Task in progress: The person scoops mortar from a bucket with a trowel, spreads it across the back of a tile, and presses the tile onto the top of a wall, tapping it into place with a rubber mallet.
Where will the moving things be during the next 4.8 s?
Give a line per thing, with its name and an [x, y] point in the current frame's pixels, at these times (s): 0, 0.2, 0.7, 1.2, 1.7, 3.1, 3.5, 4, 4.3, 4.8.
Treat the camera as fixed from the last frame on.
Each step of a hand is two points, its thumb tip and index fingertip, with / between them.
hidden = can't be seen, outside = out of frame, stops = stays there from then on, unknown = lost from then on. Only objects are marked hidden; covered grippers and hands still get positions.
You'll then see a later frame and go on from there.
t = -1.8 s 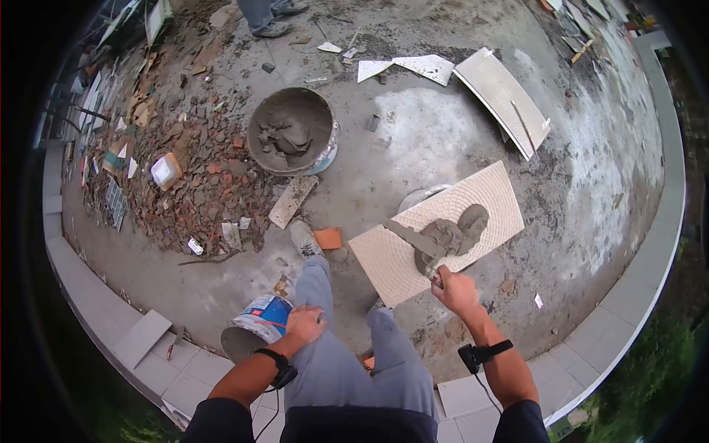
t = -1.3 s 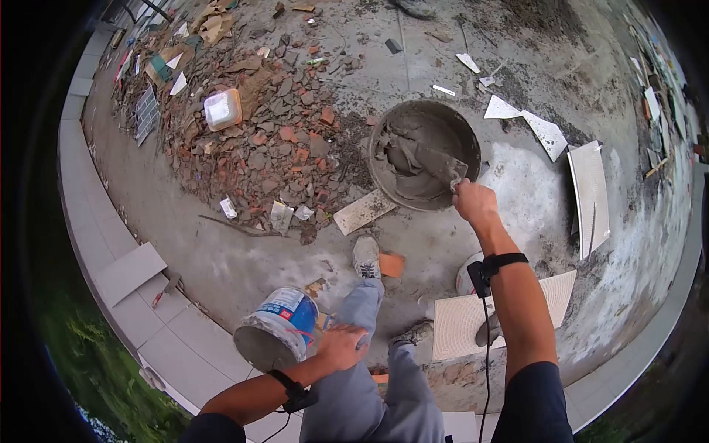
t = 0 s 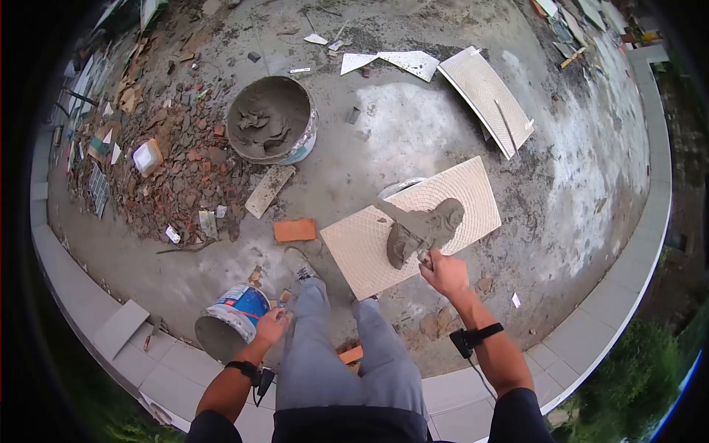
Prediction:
steel trowel with red handle: [412, 227] [314, 163] [278, 177] [272, 177] [466, 255] [441, 247] [473, 231] [492, 238] [508, 230] [494, 213]
left hand: [289, 319]/[285, 310] [278, 322]/[275, 314] [264, 350]/[264, 347] [266, 330]/[266, 324] [319, 343]/[313, 335] [401, 332]/[394, 325] [403, 327]/[395, 324] [414, 328]/[407, 323] [427, 321]/[420, 316] [432, 321]/[423, 316]
right hand: [425, 264]/[434, 258] [329, 207]/[339, 199] [303, 232]/[300, 202] [281, 205]/[294, 211] [475, 273]/[470, 282] [458, 261]/[459, 261] [479, 253]/[476, 254] [498, 261]/[501, 260] [516, 249]/[516, 249] [519, 221]/[522, 217]

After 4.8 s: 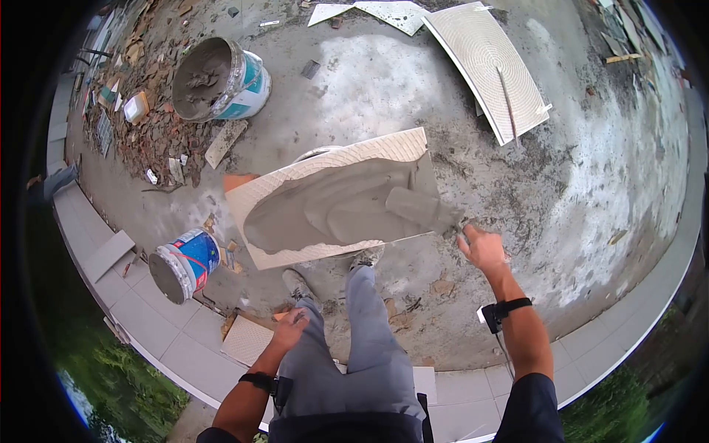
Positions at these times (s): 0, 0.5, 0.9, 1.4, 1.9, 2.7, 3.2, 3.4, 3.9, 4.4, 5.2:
steel trowel with red handle: [427, 212] [434, 152] [430, 135] [359, 222] [445, 169] [359, 216] [272, 238] [284, 237] [264, 209] [250, 223] [252, 239]
left hand: [307, 319]/[305, 310] [309, 323]/[307, 316] [306, 313]/[306, 307] [320, 314]/[320, 307] [315, 321]/[313, 316] [280, 311]/[281, 303] [228, 319]/[229, 314] [233, 316]/[235, 312] [241, 318]/[243, 313] [236, 318]/[238, 313] [240, 322]/[243, 318]
right hand: [461, 234]/[471, 229] [463, 168]/[473, 167] [447, 165]/[453, 170] [377, 243]/[388, 239] [458, 195]/[466, 199] [365, 245]/[379, 248] [279, 262]/[283, 268] [294, 261]/[309, 261] [273, 223]/[277, 238] [257, 241]/[261, 253] [254, 263]/[263, 267]

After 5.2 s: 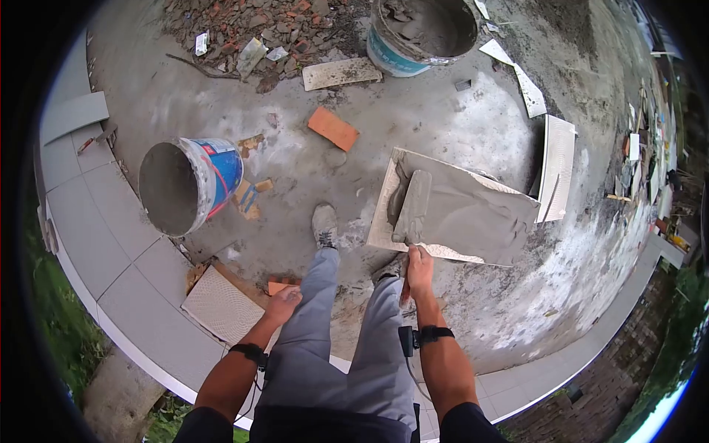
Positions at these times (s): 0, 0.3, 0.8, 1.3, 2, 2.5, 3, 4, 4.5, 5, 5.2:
steel trowel with red handle: [413, 216] [370, 161] [358, 226] [428, 227] [400, 283] [432, 257] [413, 265] [491, 237] [497, 237] [530, 199] [550, 201]
left hand: [300, 297]/[297, 290] [297, 302]/[294, 295] [286, 301]/[284, 295] [292, 297]/[292, 290] [306, 313]/[302, 305] [314, 313]/[310, 304] [301, 303]/[297, 296] [288, 281]/[289, 273] [329, 289]/[325, 282] [418, 295]/[408, 286] [395, 304]/[388, 296]
right hand: [409, 242]/[405, 248] [374, 187]/[378, 195] [382, 243]/[392, 241] [444, 247]/[442, 260] [407, 306]/[414, 306] [441, 283]/[448, 287] [415, 295]/[420, 297] [476, 253]/[472, 260] [489, 260]/[488, 268] [525, 215]/[524, 222] [545, 216]/[540, 224]

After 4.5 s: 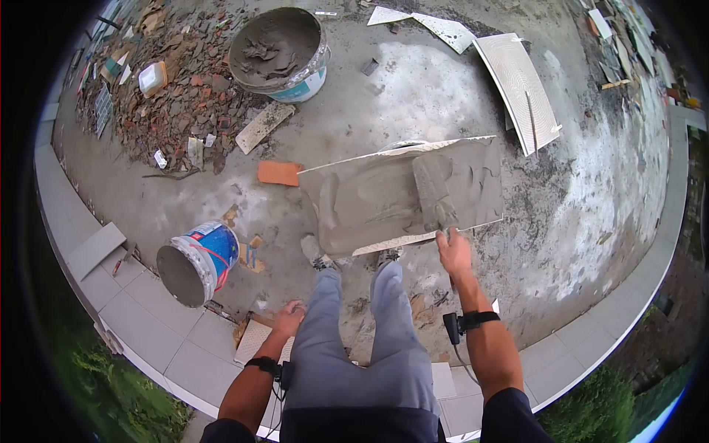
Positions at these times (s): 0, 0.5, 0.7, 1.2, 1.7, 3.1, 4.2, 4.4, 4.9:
steel trowel with red handle: [436, 203] [463, 141] [495, 130] [458, 157] [484, 164] [476, 224] [388, 257] [369, 267] [346, 279]
left hand: [303, 310]/[302, 305] [363, 295]/[357, 288] [359, 308]/[354, 302] [365, 306]/[361, 300] [357, 313]/[354, 309] [362, 364]/[357, 358] [352, 362]/[348, 356] [351, 365]/[347, 360] [345, 366]/[342, 360]
right hand: [435, 232]/[444, 239] [463, 162]/[472, 169] [496, 150]/[499, 161] [466, 170]/[466, 183] [493, 186]/[501, 191] [469, 251]/[465, 253] [399, 285]/[404, 276] [386, 291]/[393, 284] [369, 299]/[376, 289]

